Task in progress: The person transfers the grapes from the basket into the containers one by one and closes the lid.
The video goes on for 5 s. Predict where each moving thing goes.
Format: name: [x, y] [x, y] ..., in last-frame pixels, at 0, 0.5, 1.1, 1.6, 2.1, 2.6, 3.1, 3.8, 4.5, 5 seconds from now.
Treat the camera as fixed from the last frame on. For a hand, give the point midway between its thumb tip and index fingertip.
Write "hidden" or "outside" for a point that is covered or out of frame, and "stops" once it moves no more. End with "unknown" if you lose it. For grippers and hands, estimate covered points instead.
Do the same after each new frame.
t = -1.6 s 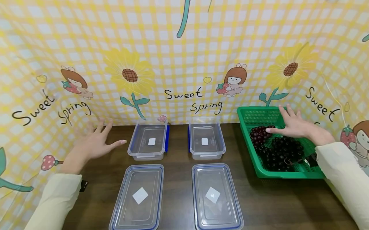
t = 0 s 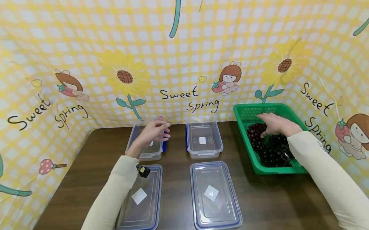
red grape bunch: [256, 133] [256, 133] [256, 133] [256, 133] [256, 133] [255, 134] [254, 134] [253, 132] [253, 129] [256, 124]
left hand: [164, 125] [177, 125] [181, 125] [181, 127] stops

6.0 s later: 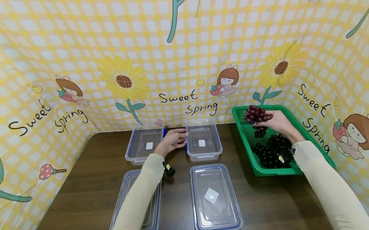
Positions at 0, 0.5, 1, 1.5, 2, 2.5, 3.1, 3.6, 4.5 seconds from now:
red grape bunch: [256, 118] [254, 113] [242, 111] [222, 115] [209, 121] [202, 129] [197, 134] [197, 137] [195, 139]
right hand: [247, 120] [244, 113] [229, 112] [212, 115] [200, 120] [195, 126] [192, 131] [191, 136] [189, 137]

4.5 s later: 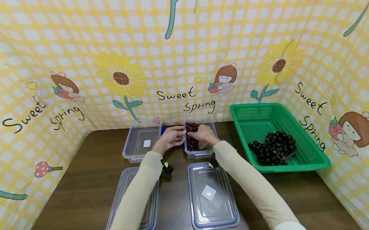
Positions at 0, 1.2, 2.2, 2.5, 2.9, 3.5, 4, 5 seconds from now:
large black grape bunch: [264, 154] [264, 154] [264, 154] [264, 154] [264, 154] [264, 154] [262, 152] [257, 144]
right hand: [187, 135] [217, 116] [251, 147] [252, 148] [251, 150] [249, 151] [245, 144] [241, 139]

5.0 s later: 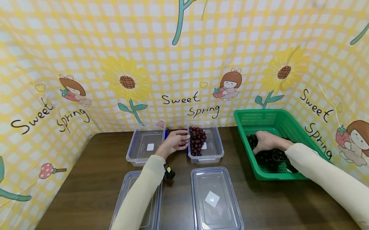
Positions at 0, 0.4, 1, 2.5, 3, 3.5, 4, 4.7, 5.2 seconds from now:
large black grape bunch: [263, 150] [262, 141] [266, 126] [247, 116] [222, 123] [213, 130] [211, 136] [210, 141] [210, 142]
right hand: [245, 144] [247, 132] [258, 114] [240, 105] [215, 113] [205, 120] [202, 129] [199, 137] [203, 135]

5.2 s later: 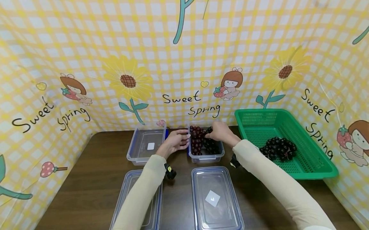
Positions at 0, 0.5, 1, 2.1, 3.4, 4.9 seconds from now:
left hand: [184, 133] [184, 132] [184, 132] [162, 127] [128, 133] [131, 132]
right hand: [203, 135] [203, 135] [203, 134] [229, 113] [259, 147] [256, 150]

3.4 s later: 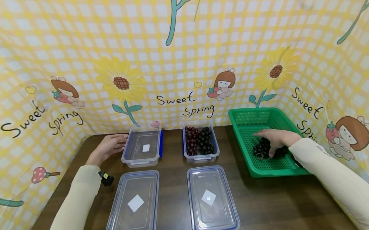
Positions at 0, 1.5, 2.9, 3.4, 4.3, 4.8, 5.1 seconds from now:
small black grape bunch: [264, 149] [261, 148] [255, 138] [252, 130] [241, 116] [228, 113] [214, 115]
right hand: [253, 145] [250, 149] [244, 139] [242, 125] [232, 112] [220, 110] [207, 110]

